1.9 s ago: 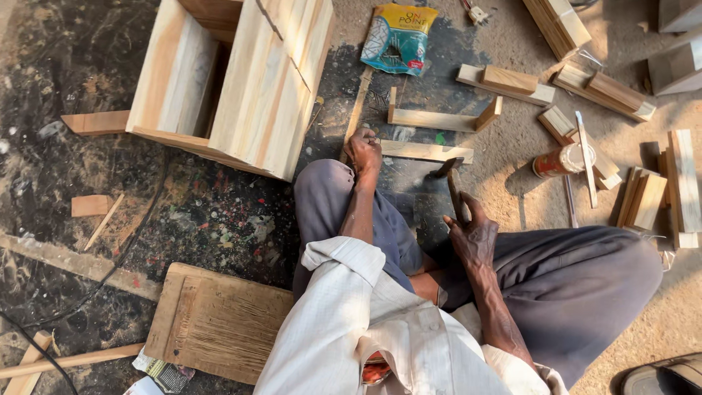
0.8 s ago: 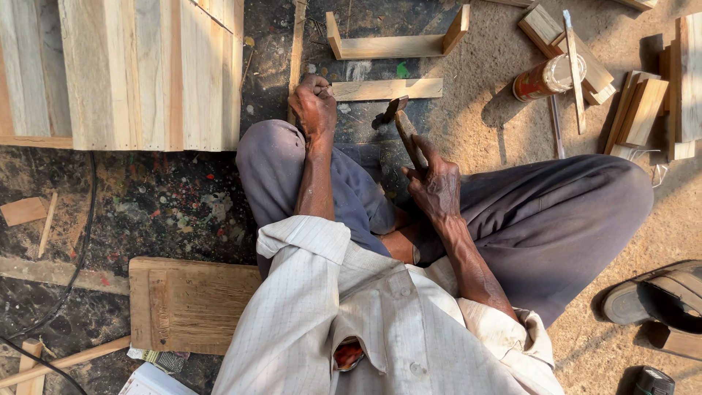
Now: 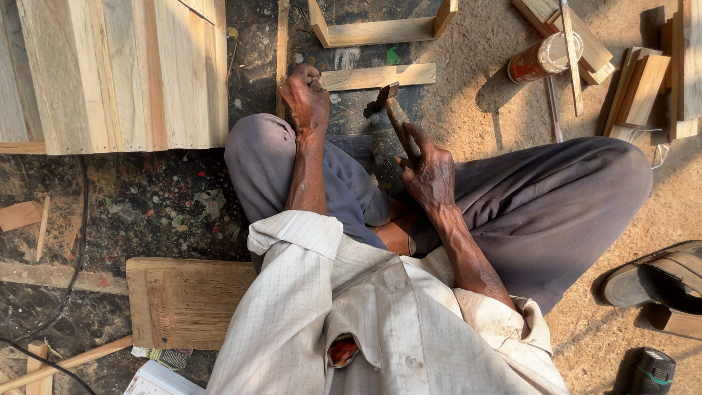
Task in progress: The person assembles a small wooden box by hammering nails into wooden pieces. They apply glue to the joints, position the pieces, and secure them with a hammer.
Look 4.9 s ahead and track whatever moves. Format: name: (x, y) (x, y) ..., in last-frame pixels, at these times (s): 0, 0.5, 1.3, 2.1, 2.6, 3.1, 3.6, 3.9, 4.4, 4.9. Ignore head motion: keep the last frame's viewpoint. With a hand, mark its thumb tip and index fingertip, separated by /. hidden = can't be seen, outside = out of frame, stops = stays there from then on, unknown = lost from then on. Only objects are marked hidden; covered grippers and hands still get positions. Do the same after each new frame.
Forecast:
wooden-handled hammer: (400, 123) (393, 113) (348, 93) (359, 87) (350, 93) (350, 93) (415, 138) (419, 146) stops
thin wooden glue stick: (571, 57) (571, 57) (571, 57) (571, 57) (571, 57) (571, 57) (571, 57) (571, 57) (611, 42) (601, 51)
left hand: (319, 78)/(318, 74) (329, 81)/(316, 52) (342, 77)/(310, 56) (334, 79)/(309, 48) (300, 50)/(326, 64) (326, 54)/(327, 59) (330, 84)/(318, 63) (332, 90)/(308, 60) (326, 61)/(285, 25) (346, 46)/(319, 8)
right hand: (399, 159)/(408, 124) (393, 151)/(409, 103) (367, 128)/(366, 92) (375, 125)/(376, 92) (368, 127)/(366, 92) (367, 127)/(364, 94) (438, 158)/(452, 119) (602, 115)/(574, 55) (577, 76)/(584, 67) (601, 53)/(602, 53)

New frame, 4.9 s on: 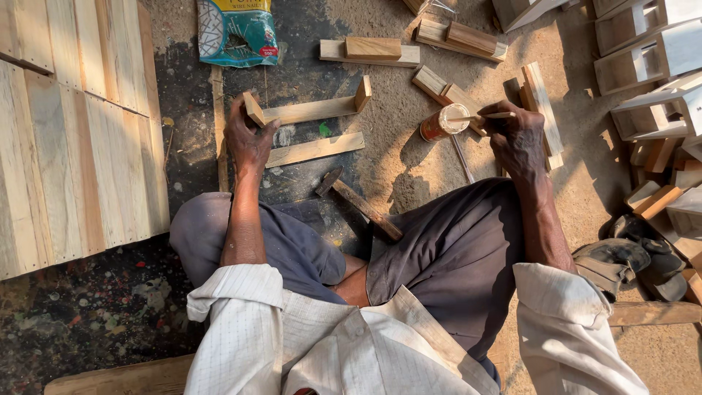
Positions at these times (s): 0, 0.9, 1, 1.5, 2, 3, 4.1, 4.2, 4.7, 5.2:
thin wooden glue stick: (480, 117) (522, 125) (534, 127) (524, 124) (530, 121) (305, 96) (305, 112) (306, 100) (322, 106) (405, 93)
left hand: (279, 122)/(250, 93) (271, 118)/(256, 97) (272, 118)/(255, 96) (273, 115)/(255, 93) (275, 111)/(255, 89) (282, 102)/(266, 80) (277, 108)/(265, 81) (280, 103)/(266, 82) (282, 106)/(268, 83) (274, 111)/(263, 91)
right hand: (482, 115)/(483, 115) (534, 126)/(534, 122) (550, 127)/(546, 125) (541, 120)/(537, 119) (555, 119)/(550, 122) (356, 97)/(351, 93) (355, 103)/(348, 104) (359, 100)/(350, 99) (376, 110)/(368, 105) (455, 107)/(449, 101)

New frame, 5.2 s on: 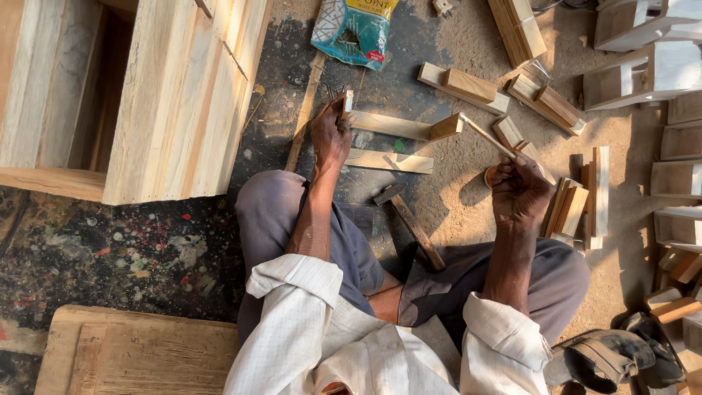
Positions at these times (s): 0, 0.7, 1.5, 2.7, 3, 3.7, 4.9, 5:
thin wooden glue stick: (491, 140) (490, 149) (496, 148) (495, 154) (506, 165) (532, 172) (537, 186) (537, 186)
U-shaped wooden frame: (395, 126) (396, 126) (395, 127) (394, 127) (394, 127) (392, 127) (384, 129) (381, 130)
left hand: (351, 113)/(348, 92) (346, 116)/(346, 93) (350, 113)/(347, 93) (347, 116)/(341, 95) (345, 118)/(338, 95) (343, 113)/(337, 92) (336, 111)/(331, 91) (330, 113)/(325, 95)
right hand: (524, 166)/(519, 159) (515, 173)/(510, 164) (521, 178)/(519, 166) (515, 181)/(511, 170) (526, 193)/(525, 180) (536, 199)/(531, 192) (440, 204)/(447, 192) (403, 215)/(422, 194)

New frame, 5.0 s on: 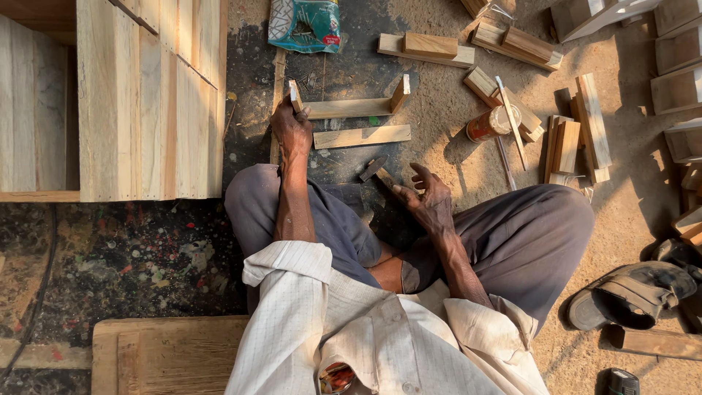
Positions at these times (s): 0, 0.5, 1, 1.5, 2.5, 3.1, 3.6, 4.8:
flat wooden slat: (362, 136) (362, 136) (365, 138) (359, 118) (341, 105) (347, 102) (355, 96) (358, 98)
U-shaped wooden frame: (350, 108) (339, 113) (339, 119) (339, 119) (339, 119) (318, 123) (325, 124) (327, 126)
left hand: (306, 106)/(297, 89) (298, 125)/(263, 99) (348, 151)/(353, 130) (320, 127)/(336, 109) (298, 118)/(317, 91) (375, 130)/(377, 90) (377, 127)/(372, 98) (376, 129)/(375, 98)
right hand: (397, 188)/(413, 164) (404, 203)/(407, 181) (403, 184)/(408, 164) (394, 181)/(401, 165) (387, 183)/(391, 168) (376, 134)/(390, 98) (370, 122)/(374, 100) (373, 128)/(378, 98)

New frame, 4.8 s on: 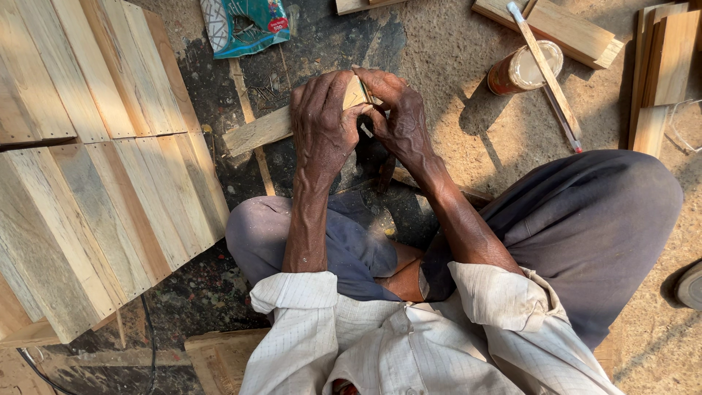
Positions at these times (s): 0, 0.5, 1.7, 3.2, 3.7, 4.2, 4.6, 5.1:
flat wooden slat: (295, 120) (294, 119) (292, 120) (293, 121) (301, 114) (317, 94) (330, 82) (328, 82)
U-shaped wooden frame: (298, 134) (297, 133) hidden hidden (301, 128) (310, 118) (321, 109) (318, 110)
left hand: (366, 106)/(350, 73) (364, 105)/(351, 71) (364, 108)/(349, 75) (365, 104)/(349, 76) (357, 96)/(356, 64) (386, 82)/(370, 50) (390, 63)/(379, 27) (396, 62)/(379, 24)
right hand: (363, 106)/(355, 69) (377, 116)/(363, 81) (367, 109)/(352, 73) (371, 114)/(355, 72) (385, 103)/(401, 55) (395, 105)/(400, 66) (387, 70)/(382, 46) (380, 76)/(380, 52)

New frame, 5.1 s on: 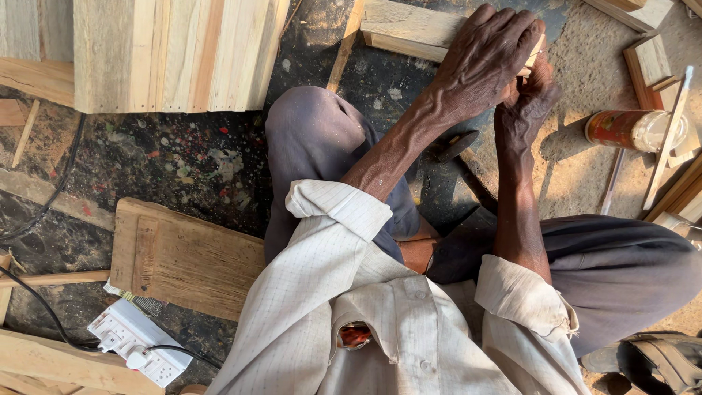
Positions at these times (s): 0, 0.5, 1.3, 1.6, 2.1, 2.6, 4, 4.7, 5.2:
flat wooden slat: (449, 31) (449, 31) (447, 31) (446, 34) (445, 36) (438, 35) (407, 42) (402, 41) (410, 38)
U-shaped wooden frame: (433, 52) (431, 52) (428, 53) (429, 57) (428, 57) (422, 59) (388, 57) (386, 54) (393, 54)
right hand: (504, 61)/(519, 38) (502, 59)/(514, 39) (499, 62)/(506, 55) (501, 61)/(508, 49) (499, 65)/(508, 52) (505, 63)/(508, 51) (463, 71)/(486, 39) (461, 78)/(481, 40) (466, 72)/(504, 32)

